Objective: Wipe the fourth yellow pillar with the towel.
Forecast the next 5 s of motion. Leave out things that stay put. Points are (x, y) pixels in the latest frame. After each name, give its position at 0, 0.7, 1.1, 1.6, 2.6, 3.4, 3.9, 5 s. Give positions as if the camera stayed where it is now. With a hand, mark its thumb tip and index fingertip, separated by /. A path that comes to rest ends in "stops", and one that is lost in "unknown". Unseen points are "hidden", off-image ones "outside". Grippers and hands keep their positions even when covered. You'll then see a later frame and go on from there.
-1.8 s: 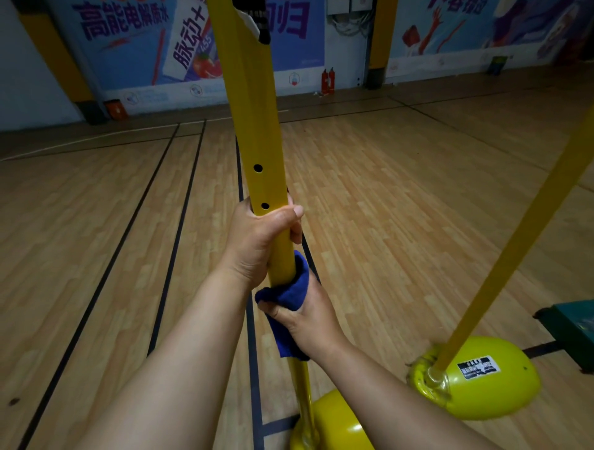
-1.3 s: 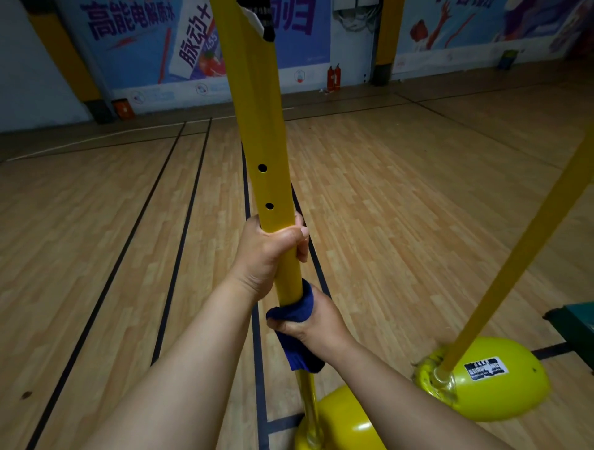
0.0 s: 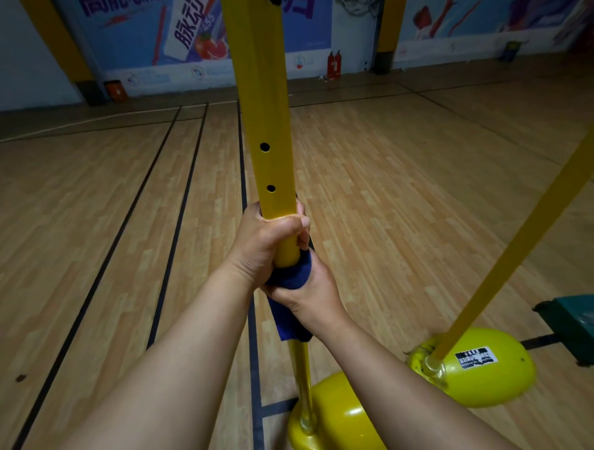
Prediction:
blue towel: (289, 284) (290, 311) (291, 292) (294, 322) (292, 311) (291, 323) (292, 313) (295, 326)
left hand: (311, 223)/(302, 223) (312, 225)/(304, 225) (313, 223)/(305, 220) (310, 269)/(310, 255) (309, 276)/(306, 258) (307, 281)/(308, 259) (311, 279)/(314, 249) (308, 308)/(316, 270)
right hand: (259, 286)/(279, 251) (263, 314)/(284, 286) (260, 297)/(285, 265) (268, 330)/(287, 301) (265, 314)/(288, 283) (265, 322)/(296, 296) (266, 313)/(294, 288) (272, 325)/(295, 296)

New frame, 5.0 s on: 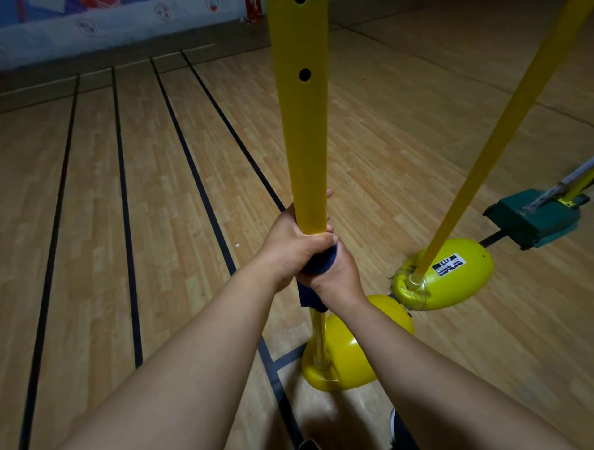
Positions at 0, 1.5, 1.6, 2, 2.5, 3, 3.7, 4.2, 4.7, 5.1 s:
blue towel: (316, 266) (313, 287) (313, 286) (314, 271) (313, 280) (314, 264) (311, 268) (312, 278) (311, 261) (308, 273)
left hand: (332, 241)/(330, 200) (331, 237)/(327, 236) (329, 236)/(326, 234) (330, 234)/(333, 233) (328, 227)/(333, 228) (333, 226)/(324, 222) (329, 224)/(313, 215) (333, 227)/(319, 218) (335, 224)/(313, 207) (332, 223)/(312, 208)
right hand: (290, 272)/(308, 236) (292, 291)/(309, 265) (292, 291)/(311, 266) (291, 277)/(306, 248) (297, 287)/(304, 267) (294, 277)/(307, 247) (295, 282)/(306, 259) (294, 290)/(315, 269) (294, 267)/(320, 247) (298, 282)/(324, 257)

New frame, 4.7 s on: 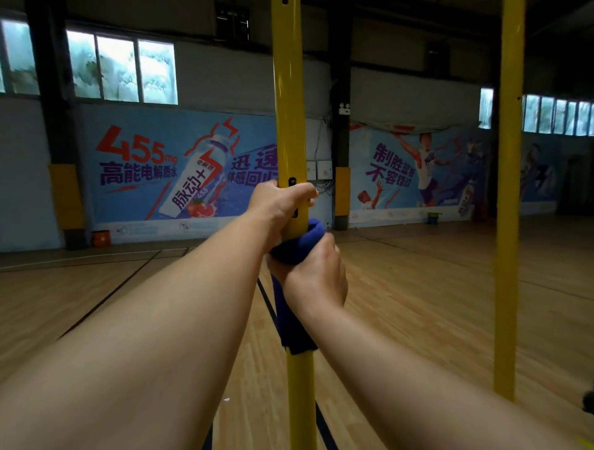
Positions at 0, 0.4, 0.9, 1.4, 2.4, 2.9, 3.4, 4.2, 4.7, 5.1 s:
blue towel: (294, 255) (292, 294) (294, 301) (293, 280) (296, 356) (292, 398) (299, 376) (294, 415) (296, 381) (296, 409)
left hand: (319, 189)/(302, 191) (316, 189)/(300, 189) (315, 188)/(299, 187) (313, 187)/(297, 186) (317, 231)/(297, 225) (316, 233)/(300, 225) (317, 237)/(287, 223) (318, 240)/(281, 220) (317, 255)/(293, 240) (319, 270)/(294, 249)
right hand: (272, 256)/(306, 238) (276, 307)/(313, 275) (265, 304)/(300, 290) (273, 288)/(308, 262) (265, 314)/(288, 297) (270, 352)/(288, 336) (267, 330)/(290, 307) (269, 368)/(291, 354) (271, 334)/(292, 312) (271, 367)/(289, 352)

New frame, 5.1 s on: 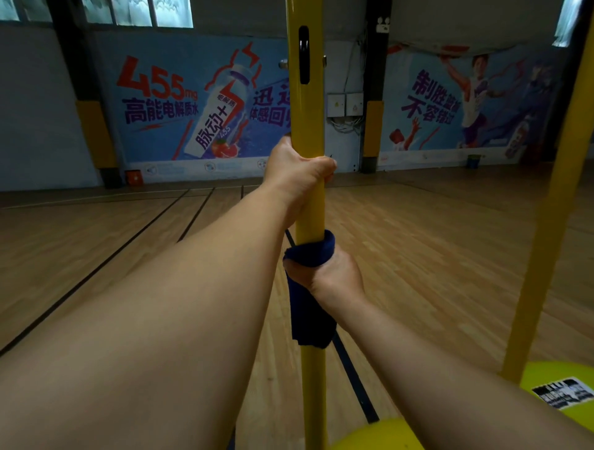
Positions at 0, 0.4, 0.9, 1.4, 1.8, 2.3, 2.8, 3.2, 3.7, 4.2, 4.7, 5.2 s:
blue towel: (306, 302) (309, 333) (308, 310) (315, 336) (315, 305) (309, 348) (313, 377) (312, 341) (310, 382) (314, 357) (314, 400) (310, 374)
left hand: (336, 163)/(310, 143) (332, 177)/(309, 147) (335, 213)/(326, 202) (335, 218)/(334, 193) (334, 219)/(332, 194) (337, 224)/(330, 209) (341, 252)/(327, 236) (338, 258)/(325, 241) (333, 254)/(328, 251) (335, 256)/(330, 252) (333, 258)/(322, 244) (332, 272)/(322, 260)
right hand: (282, 262)/(302, 252) (281, 293)/(300, 286) (283, 273)/(302, 258) (282, 303)/(301, 290) (285, 276)/(300, 257) (286, 313)/(302, 302) (285, 341)/(309, 325) (286, 308)/(304, 286) (287, 349)/(305, 325) (292, 321)/(311, 295) (289, 373)/(300, 347) (287, 342)/(305, 314)

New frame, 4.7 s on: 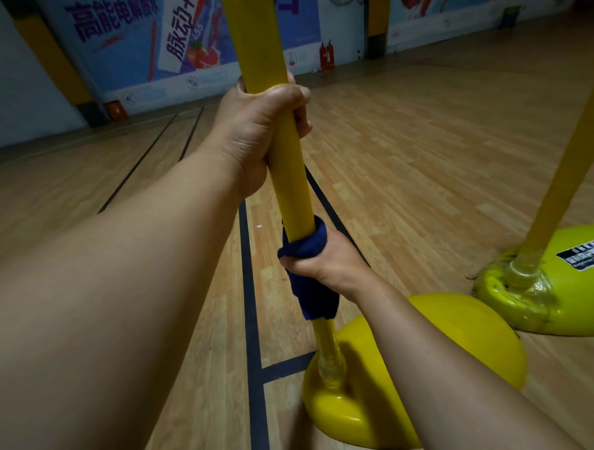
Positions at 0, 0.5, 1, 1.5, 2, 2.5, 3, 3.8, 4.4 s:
blue towel: (310, 285) (300, 259) (310, 294) (311, 290) (319, 323) (312, 299) (308, 291) (319, 328) (315, 319)
left hand: (308, 103)/(291, 87) (310, 127)/(295, 114) (322, 186)/(307, 172) (322, 184)/(306, 170) (322, 184)/(307, 169) (321, 185)/(308, 167) (320, 185)/(308, 170) (324, 217)/(315, 208) (328, 215)/(322, 215)
right hand: (278, 262)/(290, 235) (267, 227)/(289, 196) (284, 275)/(296, 247) (282, 268)/(296, 236) (291, 305)/(302, 277) (283, 275)/(299, 251) (281, 262)/(296, 238) (290, 304)/(307, 277) (288, 295)/(305, 269)

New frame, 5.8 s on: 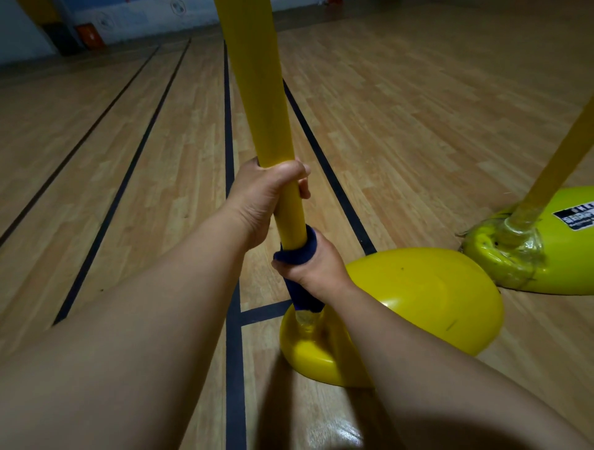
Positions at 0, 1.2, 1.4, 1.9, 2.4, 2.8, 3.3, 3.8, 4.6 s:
blue towel: (298, 289) (297, 292) (300, 291) (294, 285) (302, 302) (298, 286) (305, 311) (305, 307) (309, 315)
left hand: (309, 172)/(299, 169) (310, 177)/(303, 181) (310, 179)/(303, 183) (309, 180)/(303, 185) (311, 194)/(303, 193) (315, 216)/(305, 204) (314, 224)/(306, 213) stops
right hand: (269, 263)/(289, 236) (271, 267)/(292, 242) (272, 265)/(294, 236) (265, 256)/(290, 229) (277, 283)/(295, 256) (273, 266)/(291, 234) (279, 291)/(297, 267) (279, 284)/(301, 257) (284, 294)/(306, 267)

